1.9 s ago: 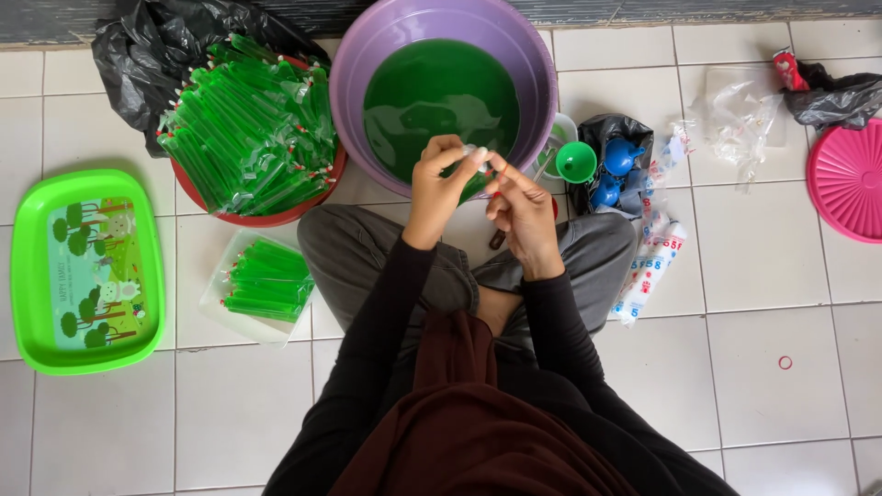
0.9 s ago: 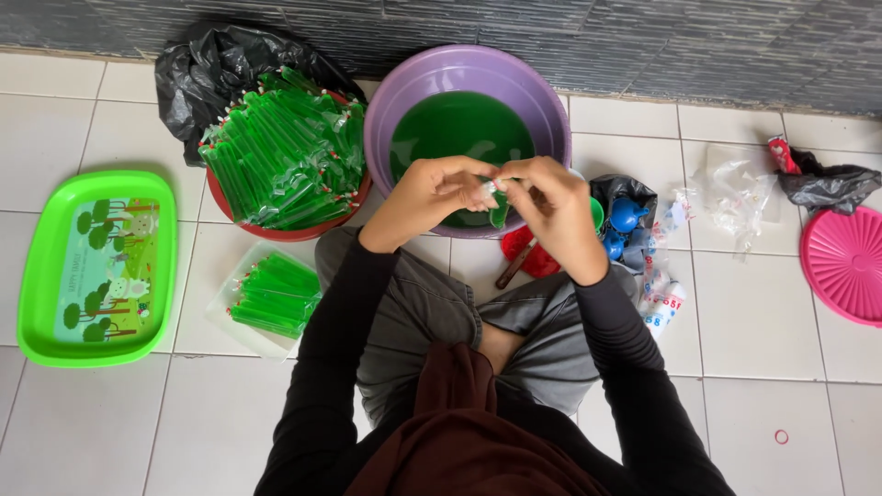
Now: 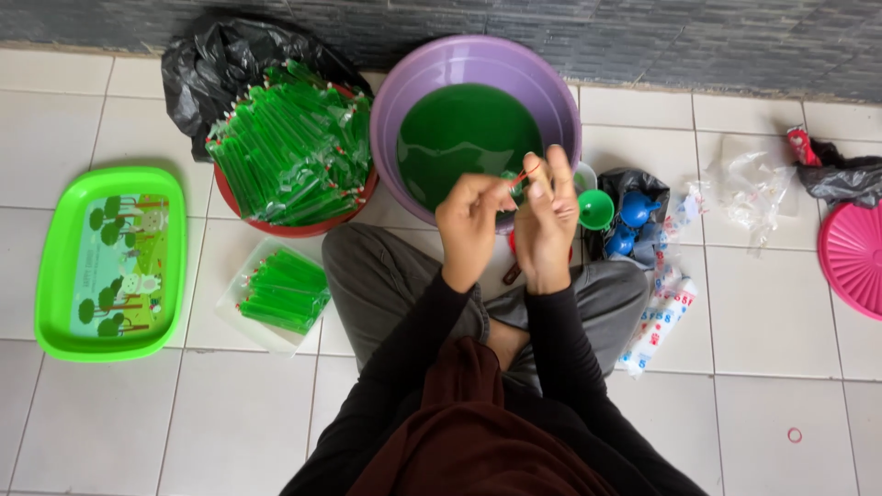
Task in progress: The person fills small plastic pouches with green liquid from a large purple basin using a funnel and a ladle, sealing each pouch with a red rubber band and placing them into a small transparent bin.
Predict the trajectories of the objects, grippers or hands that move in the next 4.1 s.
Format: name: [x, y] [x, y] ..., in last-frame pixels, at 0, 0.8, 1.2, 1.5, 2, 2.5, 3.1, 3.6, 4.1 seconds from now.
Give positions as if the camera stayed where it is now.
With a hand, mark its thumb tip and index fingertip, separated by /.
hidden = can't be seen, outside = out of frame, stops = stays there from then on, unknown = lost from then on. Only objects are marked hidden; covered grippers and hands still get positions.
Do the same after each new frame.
narrow plastic pouch: [513, 193] [478, 179] [514, 210] [504, 213] [489, 210] [330, 240] [287, 281] hidden hidden
red rubber band: [524, 175] [518, 178] [513, 193] [508, 196] [491, 201] [299, 211] hidden hidden hidden
left hand: [500, 178]/[509, 182] [522, 197]/[534, 205] [497, 195]/[494, 171] [497, 201]/[486, 167] [477, 207]/[464, 177] [305, 261]/[295, 251] [303, 320]/[277, 310] [360, 256]/[362, 236] [545, 260]/[560, 250]
right hand: [534, 184]/[556, 147] [521, 171]/[519, 145] [518, 186]/[525, 143] [505, 206]/[524, 161] [533, 191]/[519, 164] [346, 279]/[345, 259] [295, 306]/[285, 300] [433, 270]/[430, 264] [631, 269]/[634, 267]

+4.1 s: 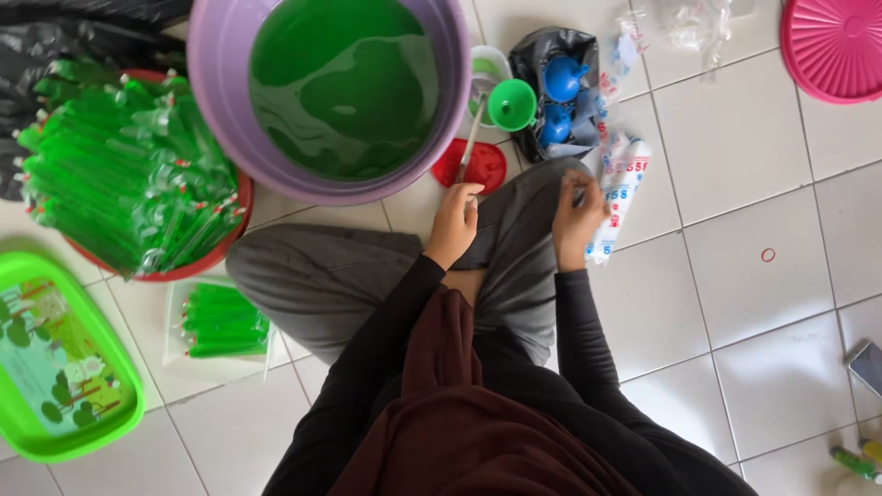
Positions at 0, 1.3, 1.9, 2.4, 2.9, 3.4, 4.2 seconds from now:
green funnel: [511, 105] [511, 105] [512, 99] [388, 159] [354, 204] [378, 190] [348, 227]
metal ladle with wooden handle: [473, 132] [473, 132] [473, 132] [473, 132] [473, 132] [473, 132] [513, 124]
narrow plastic pouch: hidden [448, 213] [418, 176] [347, 230] [348, 276] [390, 256] [368, 277]
left hand: [470, 201]/[481, 185] [452, 174]/[458, 164] [439, 181]/[424, 166] [378, 232]/[356, 213] [370, 243]/[346, 205] [385, 220]/[339, 184] [356, 257]/[315, 224]
right hand: [566, 176]/[567, 173] [454, 220]/[445, 211] [507, 121]/[514, 112] [420, 185]/[429, 184] [380, 236]/[385, 234] [482, 143]/[490, 135] [493, 167]/[500, 166]

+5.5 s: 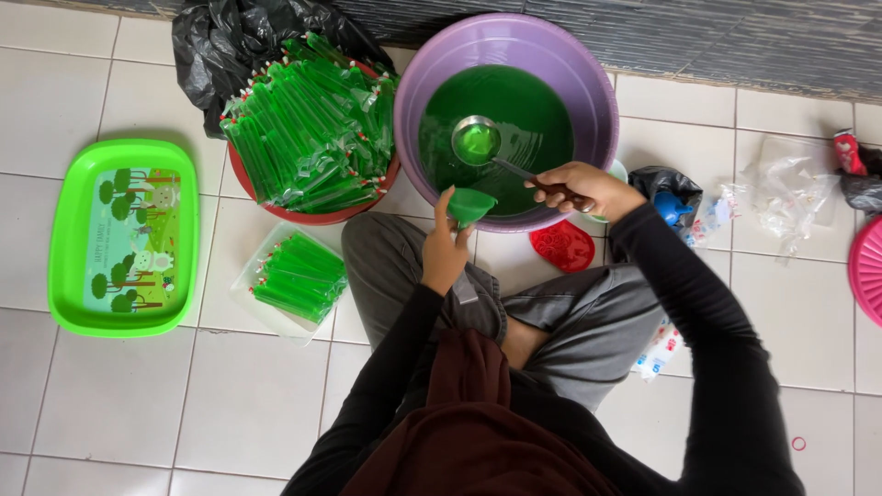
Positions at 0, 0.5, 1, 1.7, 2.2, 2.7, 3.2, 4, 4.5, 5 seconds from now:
green funnel: [470, 207] [512, 162] [512, 145] [480, 121] [480, 125] [516, 116] [514, 104] [578, 166] [617, 216] [637, 199]
metal ladle with wooden handle: [513, 168] [565, 177] [588, 165] [528, 180] [555, 168] [623, 116] [640, 131] [631, 217] [614, 193] [551, 265]
narrow plastic pouch: [464, 276] [496, 235] [494, 202] [473, 184] [484, 193] [499, 164] [504, 168] [561, 211] [570, 218] [578, 225]
left hand: [469, 224]/[449, 190] [510, 182]/[492, 146] [504, 173]/[484, 137] [473, 151]/[446, 108] [487, 161]/[450, 110] [509, 141]/[492, 96] [517, 134]/[489, 84] [563, 182]/[549, 135] [598, 210]/[594, 151] [584, 214]/[578, 163]
right hand: [541, 179]/[531, 187] [598, 217]/[586, 198] [608, 248]/[604, 213] [528, 209]/[534, 202] [571, 196]/[570, 191] [664, 191]/[648, 179] [651, 223]/[649, 171] [602, 254]/[622, 241] [596, 249]/[616, 235] [641, 224]/[642, 218]

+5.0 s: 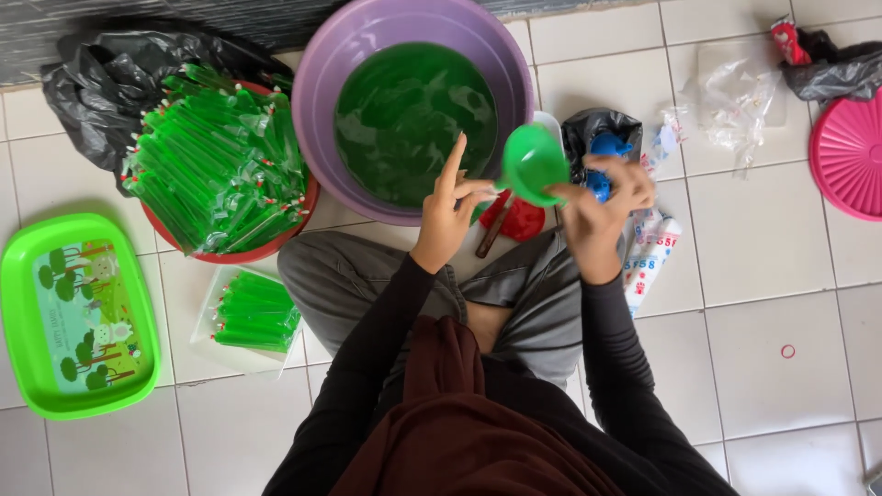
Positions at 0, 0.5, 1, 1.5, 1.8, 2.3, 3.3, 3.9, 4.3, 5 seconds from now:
green funnel: [533, 165] [561, 165] [549, 176] stops
narrow plastic pouch: [482, 207] [491, 200] [461, 217] [412, 256] [419, 256] [480, 238] [463, 245] [436, 251] [408, 205] [438, 260]
red rubber band: hidden hidden hidden hidden hidden hidden [475, 213] [440, 184] [478, 173] [495, 199]
left hand: [488, 193]/[461, 142] [492, 197]/[477, 158] [453, 212]/[446, 179] [430, 230]/[413, 183] [433, 240]/[434, 234] [486, 234]/[492, 242] [473, 232]/[462, 242] [444, 235]/[434, 236] [418, 198]/[423, 198] [468, 201]/[473, 217]
right hand: [547, 190]/[548, 183] [563, 191]/[559, 181] [483, 209]/[476, 194] [419, 226]/[421, 221] [414, 228]/[414, 224] [533, 196]/[528, 193] [482, 208]/[490, 212] [468, 180]/[465, 185] [568, 124]/[566, 167] [574, 187]/[574, 194]

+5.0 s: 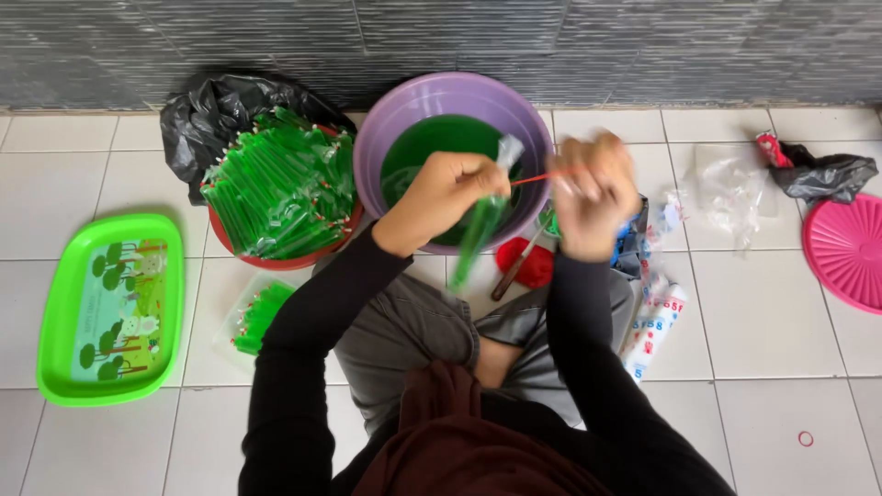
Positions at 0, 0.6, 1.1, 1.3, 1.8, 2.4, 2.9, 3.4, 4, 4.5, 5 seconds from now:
narrow plastic pouch: [481, 220] [441, 216] [484, 210] [465, 220] [449, 237] [475, 202] [467, 208] [464, 232] [475, 207] [456, 192] [469, 217]
red rubber band: [531, 179] [496, 191] [480, 218] [474, 227] [463, 245] [484, 202] [478, 215] [470, 207] [484, 217] [480, 196] [472, 209]
left hand: [511, 171]/[513, 187] [485, 169]/[483, 187] [476, 205]/[475, 205] [463, 221]/[461, 223] [452, 220]/[457, 224] [478, 198]/[475, 194] [472, 200]/[467, 192] [477, 215]/[480, 206] [465, 194]/[474, 195] [467, 210]/[482, 209] [460, 212]/[436, 178]
right hand: [593, 176]/[592, 187] [541, 183]/[519, 213] [451, 246]/[465, 216] [444, 252]/[452, 231] [475, 262]/[476, 267] [486, 216]/[479, 200] [472, 220]/[474, 221] [475, 209]/[469, 204] [492, 223]/[502, 204] [479, 199]/[493, 172] [465, 208]/[488, 171]

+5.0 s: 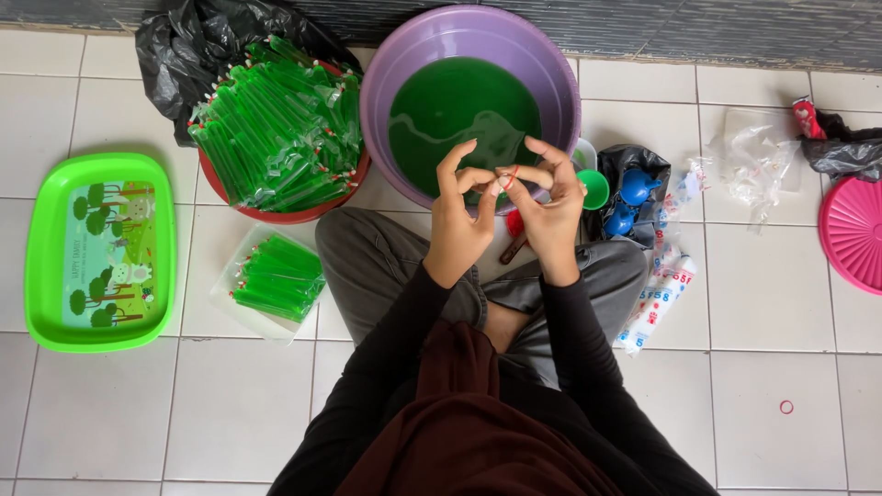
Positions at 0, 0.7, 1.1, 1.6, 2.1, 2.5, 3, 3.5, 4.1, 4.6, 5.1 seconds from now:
green funnel: [593, 189] [593, 189] [593, 189] [593, 189] [593, 189] [593, 189] [593, 189] [593, 189] [586, 171] [547, 171] [534, 182]
narrow plastic pouch: [503, 190] [380, 242] [267, 263] [281, 257] hidden hidden hidden hidden hidden hidden hidden
narrow plastic pouch: hidden hidden hidden hidden hidden hidden [668, 226] [519, 207] [504, 197] [489, 207] [507, 215]
red rubber band: [507, 180] [368, 221] [233, 249] hidden hidden hidden hidden hidden hidden hidden hidden
left hand: [494, 183]/[473, 144] [352, 235]/[342, 218] [272, 296]/[262, 285] [319, 283]/[296, 266] [407, 227]/[416, 211] [558, 242]/[575, 234] [567, 246]/[579, 241] [529, 201]/[530, 203] [511, 206]/[506, 200] [504, 210]/[501, 198] [514, 215]/[512, 182]
right hand: [498, 178]/[528, 138] [395, 265]/[383, 245] [288, 283]/[282, 261] [298, 273]/[283, 262] [513, 251]/[512, 243] [648, 257]/[656, 251] [658, 217]/[663, 221] [508, 240]/[511, 239] [589, 188]/[600, 186] [563, 198]/[569, 201] [545, 207]/[541, 208]

